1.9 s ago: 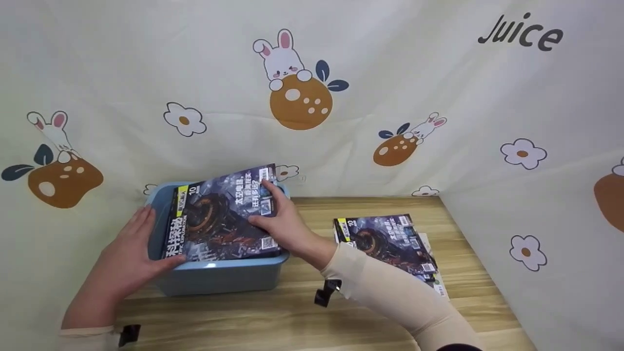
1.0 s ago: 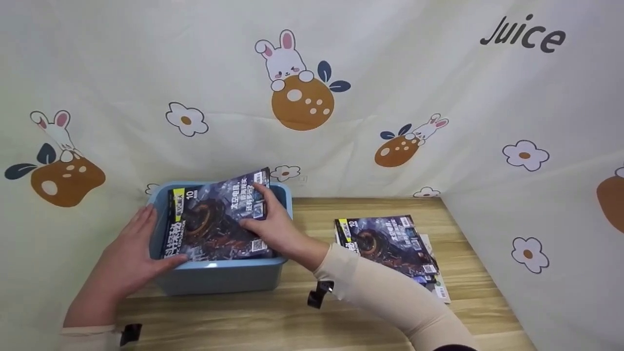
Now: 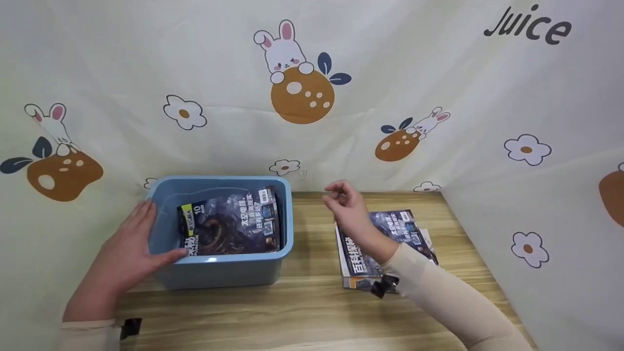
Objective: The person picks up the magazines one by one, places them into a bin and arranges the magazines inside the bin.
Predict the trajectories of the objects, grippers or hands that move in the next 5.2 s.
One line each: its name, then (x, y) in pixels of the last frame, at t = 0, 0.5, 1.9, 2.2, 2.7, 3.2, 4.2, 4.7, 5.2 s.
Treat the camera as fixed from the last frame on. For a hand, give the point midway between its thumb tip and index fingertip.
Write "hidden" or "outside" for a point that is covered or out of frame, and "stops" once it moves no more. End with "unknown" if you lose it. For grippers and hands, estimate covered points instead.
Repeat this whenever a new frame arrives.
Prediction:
dark science magazine: (390, 235) (390, 235) (389, 242) (389, 242) (391, 240) (381, 218) (324, 196) (276, 201) (247, 207)
right hand: (320, 198) (400, 230) (419, 242) (415, 237) (411, 233) (404, 217) (357, 195) (311, 194) (282, 197)

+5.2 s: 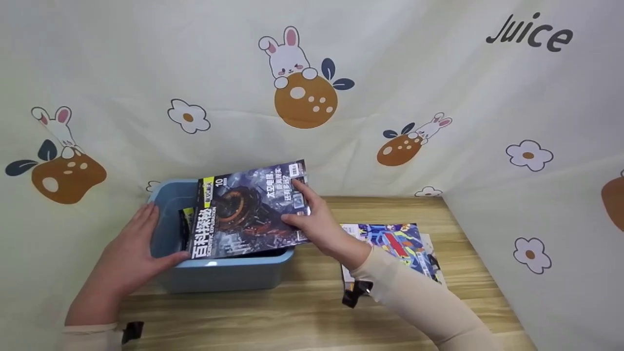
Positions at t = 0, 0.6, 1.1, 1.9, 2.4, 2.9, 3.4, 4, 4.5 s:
dark science magazine: (250, 211) (232, 213) (223, 213) (220, 218) (222, 219) (230, 227) stops
colorful purple magazine: (392, 248) (392, 248) (392, 248) (392, 248) (392, 248) (392, 248) (392, 248) (392, 248) (394, 260)
right hand: (285, 201) (265, 204) (251, 206) (246, 210) (246, 211) (259, 208) (325, 225) (409, 251) (409, 258)

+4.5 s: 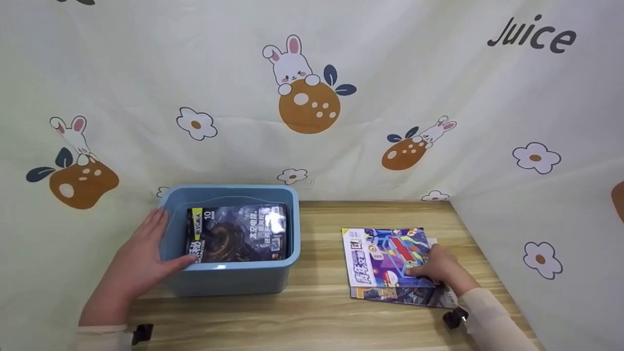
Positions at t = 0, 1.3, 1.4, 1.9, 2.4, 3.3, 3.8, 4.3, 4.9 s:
colorful purple magazine: (389, 257) (390, 255) (390, 253) (384, 237) (371, 215) (303, 207) (271, 208) (252, 216) (235, 220)
right hand: (416, 263) (411, 244) (411, 243) (414, 228) (405, 212) (341, 198) (307, 197) (283, 200) (259, 203)

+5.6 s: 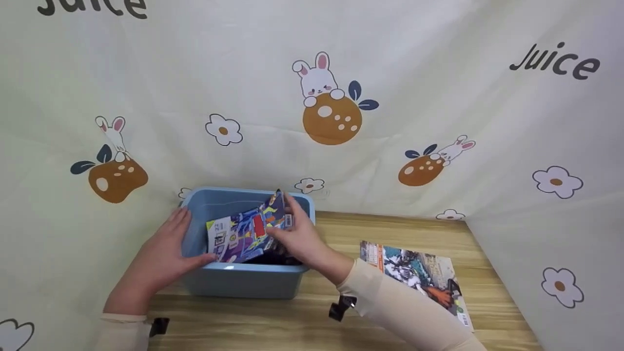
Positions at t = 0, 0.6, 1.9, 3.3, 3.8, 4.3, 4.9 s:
orange-titled illustrated magazine: (413, 275) (413, 275) (412, 279) (400, 251) (388, 233) (361, 221) (327, 217)
right hand: (273, 212) (356, 235) (440, 280) (428, 249) (420, 232) (395, 220) (363, 213)

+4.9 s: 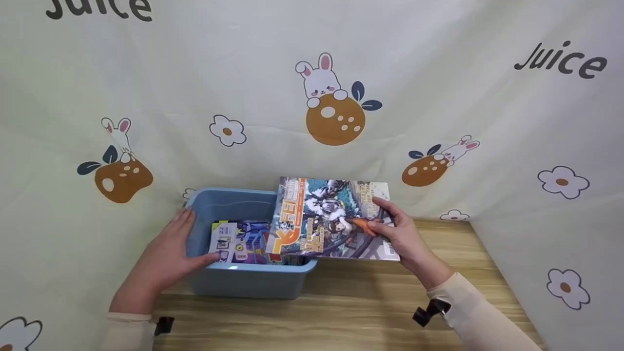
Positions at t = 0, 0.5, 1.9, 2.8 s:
orange-titled illustrated magazine: (331, 218) (304, 219) (255, 223) (251, 226)
right hand: (366, 214) (338, 211) (289, 210) (279, 212)

